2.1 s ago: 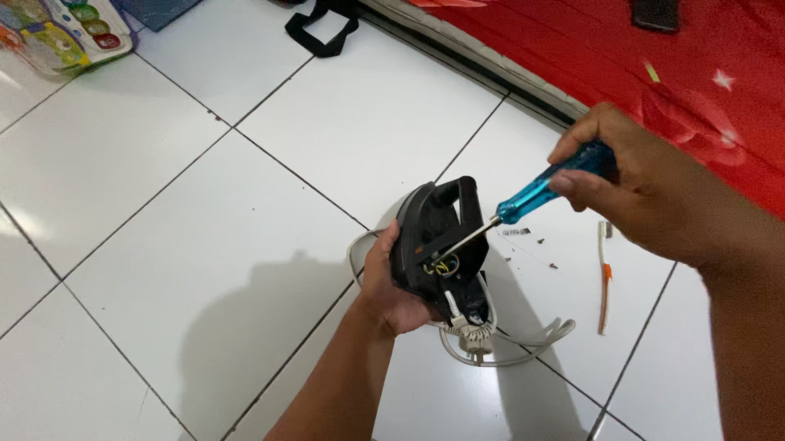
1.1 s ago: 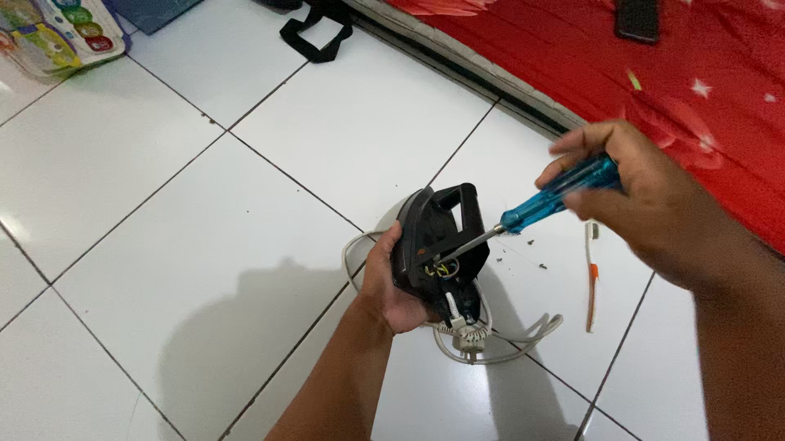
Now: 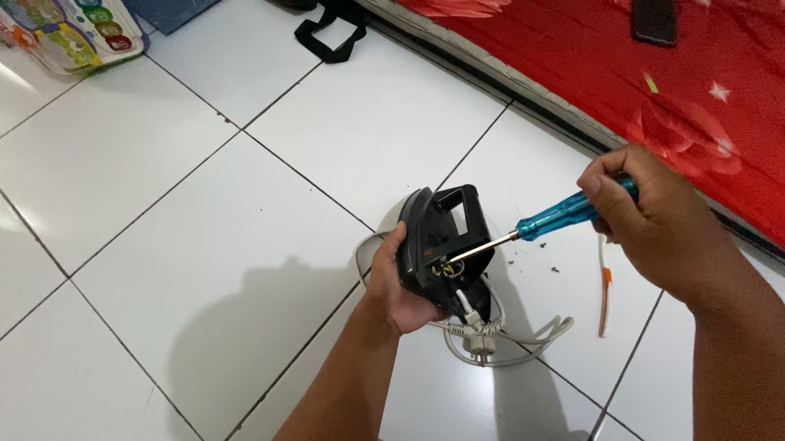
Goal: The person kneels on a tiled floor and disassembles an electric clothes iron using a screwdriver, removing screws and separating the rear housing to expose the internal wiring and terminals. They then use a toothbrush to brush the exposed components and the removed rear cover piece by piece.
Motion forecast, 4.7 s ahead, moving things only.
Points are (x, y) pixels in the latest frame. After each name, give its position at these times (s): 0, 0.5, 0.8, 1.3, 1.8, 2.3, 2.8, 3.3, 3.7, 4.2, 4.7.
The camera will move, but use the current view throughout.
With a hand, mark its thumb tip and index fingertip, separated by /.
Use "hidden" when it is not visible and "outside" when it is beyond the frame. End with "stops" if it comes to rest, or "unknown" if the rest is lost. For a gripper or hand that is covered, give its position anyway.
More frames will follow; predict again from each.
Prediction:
right hand: (589, 174)/(590, 186) (598, 172)/(592, 193) (592, 194)/(586, 188) (572, 181)/(597, 168) (577, 175)/(575, 183) (593, 226)/(586, 179) (587, 189)/(598, 173) (605, 189)/(611, 196) (596, 201)/(601, 170) (582, 208)/(600, 167) (560, 194)/(588, 141)

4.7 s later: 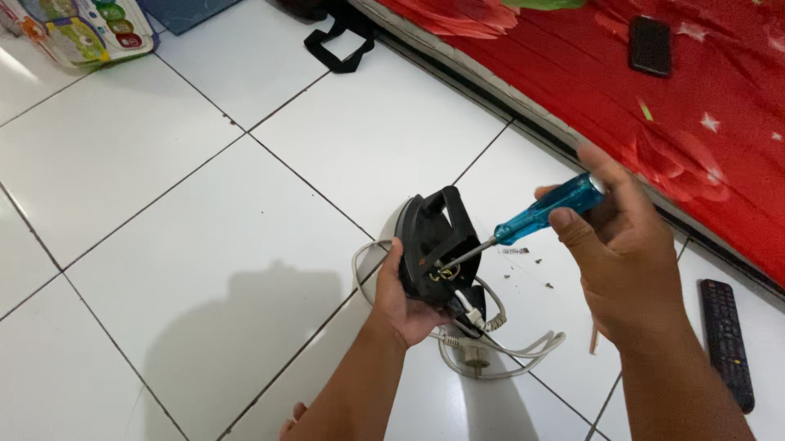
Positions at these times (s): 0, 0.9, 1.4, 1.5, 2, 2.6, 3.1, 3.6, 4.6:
left hand: (393, 238)/(446, 242) (399, 246)/(449, 249) (411, 248)/(439, 255) (410, 249)/(438, 252) (411, 250)/(422, 257) (411, 261)/(416, 265) (398, 273)/(411, 276) (411, 289)/(413, 277) (412, 242)/(413, 230)
right hand: (558, 212)/(584, 162) (540, 205)/(559, 184) (540, 219)/(555, 179) (542, 222)/(544, 184) (536, 234)/(547, 202) (521, 250)/(531, 228) (533, 240)/(540, 224) (591, 222)/(595, 210) (437, 301)/(445, 307)

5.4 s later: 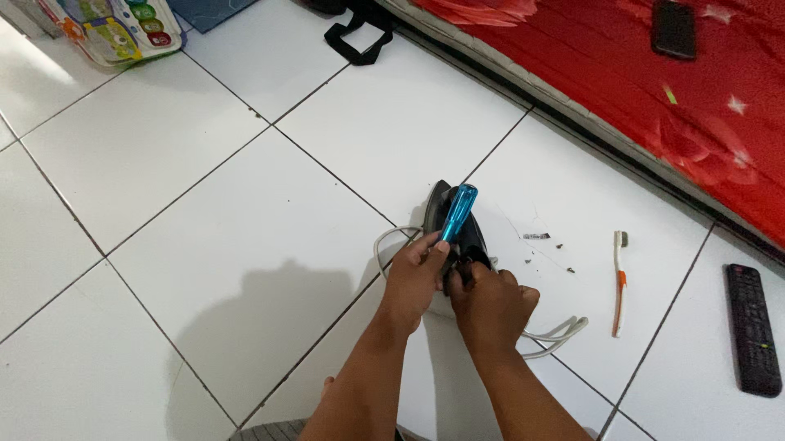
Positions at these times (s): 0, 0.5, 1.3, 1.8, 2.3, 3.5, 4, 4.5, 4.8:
left hand: (445, 243)/(450, 238) (442, 240)/(447, 234) (443, 230)/(438, 213) (486, 246)/(489, 226) (422, 255)/(434, 268) (451, 244)/(432, 255) (457, 248)/(436, 248) (452, 251)/(439, 249) (450, 250)/(437, 249)
right hand: (454, 279)/(463, 293) (522, 259)/(524, 262) (555, 263)/(566, 262) (508, 213)/(513, 190) (573, 211)/(581, 192) (568, 217)/(591, 201) (575, 198)/(594, 210) (576, 223)/(587, 227) (575, 218)/(580, 209)

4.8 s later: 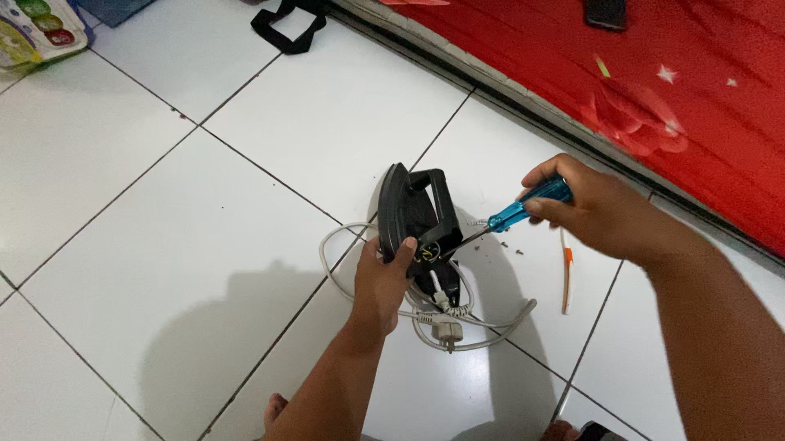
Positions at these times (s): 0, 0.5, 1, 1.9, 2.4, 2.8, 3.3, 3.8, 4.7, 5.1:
right hand: (523, 197)/(529, 187) (527, 211)/(529, 205) (526, 185)/(541, 167) (533, 197)/(530, 191) (523, 197)/(533, 190) (521, 195)/(515, 191) (537, 212)/(532, 201) (520, 183)/(537, 191) (518, 194)/(531, 179) (512, 200)/(521, 205)

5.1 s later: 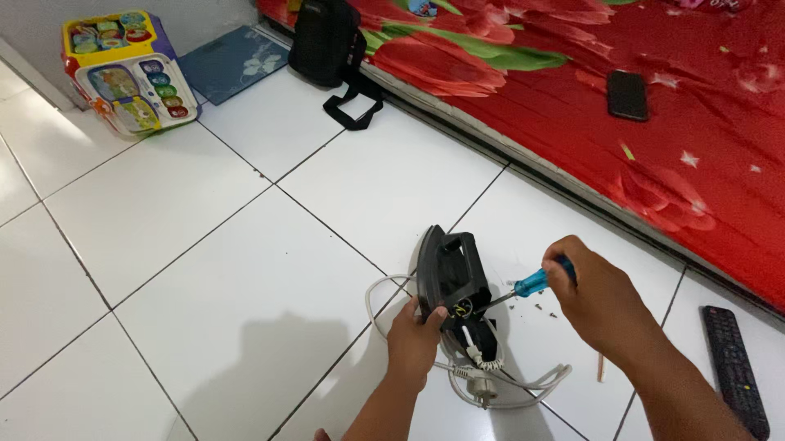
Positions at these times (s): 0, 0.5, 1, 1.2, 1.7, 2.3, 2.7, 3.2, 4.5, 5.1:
left hand: (443, 309)/(419, 300) (447, 323)/(426, 309) (433, 315)/(422, 304) (430, 313)/(432, 300) stops
right hand: (543, 266)/(552, 270) (556, 273)/(566, 272) (560, 273)/(567, 260) (556, 268)/(565, 281) (548, 269)/(552, 268) (543, 266)/(550, 264) (563, 279)/(563, 258) (557, 266)/(565, 245) (561, 264)/(572, 268) (641, 257)/(649, 265)

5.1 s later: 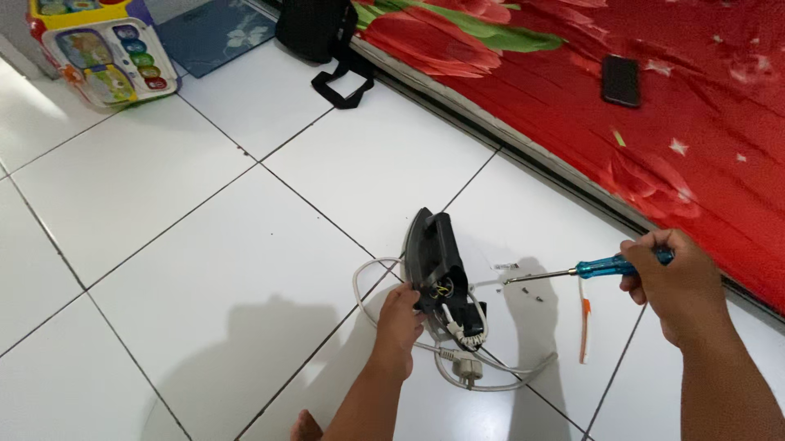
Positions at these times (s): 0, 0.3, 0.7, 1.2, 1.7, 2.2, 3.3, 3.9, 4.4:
left hand: (415, 294)/(418, 283) (412, 289)/(414, 284) (481, 289)/(484, 264) (520, 305)/(505, 271) (520, 316)/(508, 285) (526, 287)/(517, 268) (395, 268)/(401, 265) (394, 265)/(408, 268) (400, 268)/(417, 270)
right hand: (626, 244)/(634, 252) (648, 253)/(655, 259) (657, 264)/(661, 269) (653, 277)/(655, 281) (652, 280)/(657, 283) (643, 271)/(623, 279) (503, 313)/(520, 297) (502, 305)/(509, 302) (427, 270)/(456, 246)

